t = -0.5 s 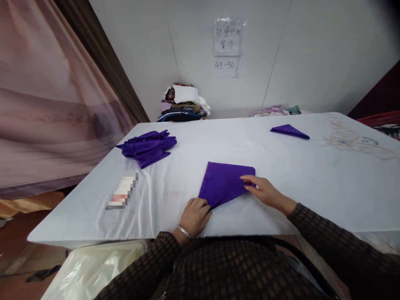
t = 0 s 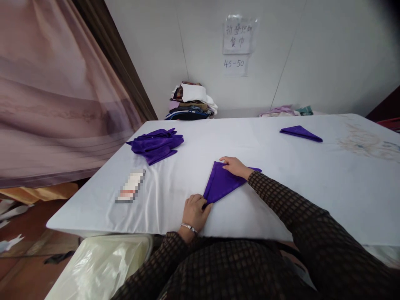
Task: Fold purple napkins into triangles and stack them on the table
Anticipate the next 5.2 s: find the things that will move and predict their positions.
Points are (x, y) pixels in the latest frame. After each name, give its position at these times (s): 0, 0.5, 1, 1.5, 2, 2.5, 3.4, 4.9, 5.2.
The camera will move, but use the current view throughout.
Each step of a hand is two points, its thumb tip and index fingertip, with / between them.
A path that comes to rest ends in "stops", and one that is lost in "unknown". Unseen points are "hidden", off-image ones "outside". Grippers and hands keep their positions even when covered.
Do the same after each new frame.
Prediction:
left hand: (210, 204)/(208, 206) (207, 201)/(205, 205) (205, 204)/(203, 205) (202, 202)/(201, 206) (200, 201)/(200, 203) (205, 192)/(206, 189) (228, 177)/(221, 166) stops
right hand: (224, 167)/(219, 161) (220, 166)/(216, 160) (219, 165)/(218, 159) (220, 164)/(218, 159) (220, 164)/(219, 159) (218, 163)/(219, 158) (234, 180)/(231, 168) (223, 173)/(220, 165) (220, 173)/(218, 165)

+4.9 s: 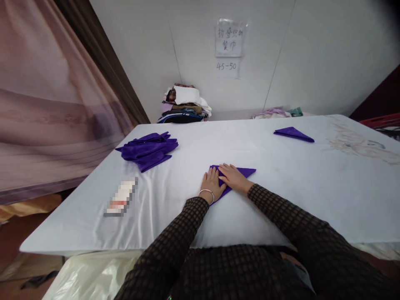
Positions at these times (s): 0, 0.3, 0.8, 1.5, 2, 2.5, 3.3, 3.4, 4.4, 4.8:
purple napkin: (224, 179) (223, 179) (218, 183) (221, 183) (223, 186) (223, 182) (223, 182) (222, 182) (230, 180) (231, 184)
left hand: (226, 182)/(218, 170) (226, 183)/(218, 170) (200, 185)/(197, 175) (203, 217)/(214, 205) (220, 187)/(220, 175) (224, 183)/(216, 171) (213, 178)/(216, 171) (212, 178)/(216, 171) (213, 180)/(210, 183) (214, 190)/(211, 194)
right hand: (220, 178)/(217, 170) (218, 178)/(215, 169) (217, 184)/(215, 171) (219, 185)/(215, 172) (220, 187)/(214, 173) (226, 182)/(222, 168) (224, 204)/(212, 199) (221, 203)/(210, 198) (237, 177)/(238, 176) (239, 176)/(239, 177)

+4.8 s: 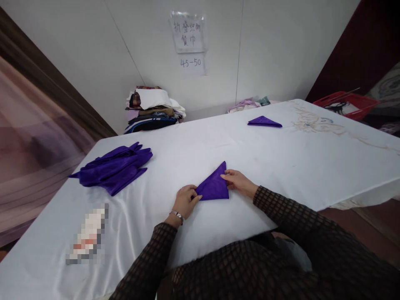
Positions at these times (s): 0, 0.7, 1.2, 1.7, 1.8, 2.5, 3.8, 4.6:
left hand: (200, 195)/(197, 200) (201, 198)/(197, 201) (199, 196)/(196, 198) (198, 195)/(195, 198) (198, 195)/(195, 197) (195, 191)/(194, 196) (193, 192)/(192, 197) (223, 192)/(216, 177)
right hand: (221, 176)/(222, 176) (220, 170)/(223, 173) (222, 167)/(223, 162) (221, 165)/(221, 161) (221, 164)/(220, 161) (221, 164)/(219, 158) (222, 161)/(221, 163) (222, 161)/(222, 163)

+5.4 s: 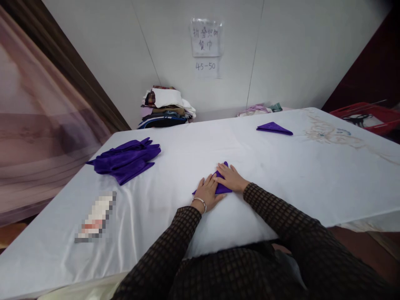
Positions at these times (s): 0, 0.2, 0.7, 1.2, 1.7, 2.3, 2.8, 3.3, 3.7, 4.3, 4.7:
left hand: (226, 195)/(220, 177) (226, 194)/(220, 178) (226, 194)/(220, 177) (220, 193)/(214, 178) (199, 201)/(197, 188) (207, 185)/(212, 179) (199, 185)/(204, 177) (222, 186)/(219, 174) (223, 187)/(219, 174) (221, 187)/(218, 174) (207, 183)/(206, 174)
right hand: (214, 179)/(215, 168) (219, 172)/(217, 165) (225, 169)/(223, 161) (221, 185)/(217, 175) (221, 187)/(217, 176) (227, 194)/(218, 177) (225, 177)/(220, 172) (225, 179)/(225, 174) (232, 180)/(229, 175) (220, 204)/(218, 182) unknown

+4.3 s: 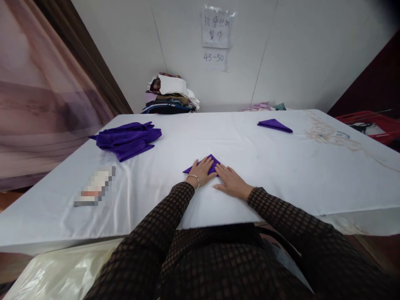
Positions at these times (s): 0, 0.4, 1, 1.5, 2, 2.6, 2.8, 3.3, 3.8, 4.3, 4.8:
left hand: (216, 173)/(214, 161) (202, 168)/(202, 160) (210, 169)/(209, 160) (215, 171)/(213, 161) (212, 171)/(213, 160) (218, 178)/(213, 160) (216, 177)/(213, 160) (216, 176)/(213, 160) (214, 175)/(211, 160) (208, 164)/(204, 160) (212, 165)/(209, 163)

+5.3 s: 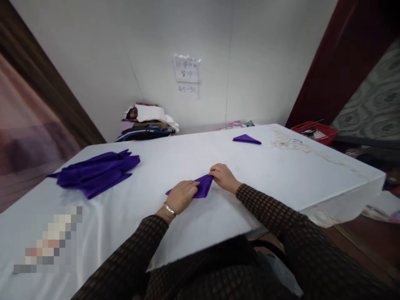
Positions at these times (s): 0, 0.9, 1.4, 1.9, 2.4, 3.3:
purple napkin: (199, 187) (202, 206) (202, 207) (202, 209) (199, 210) (206, 216)
left hand: (194, 192)/(198, 194) (217, 211)/(217, 196) (217, 211)/(217, 195) (215, 215)/(216, 196) (178, 217)/(177, 205) (202, 206)/(197, 209)
right hand: (211, 177)/(207, 178) (226, 186)/(222, 184) (206, 196)/(202, 186) (204, 206)/(200, 189) (203, 211)/(201, 193) (212, 218)/(202, 197)

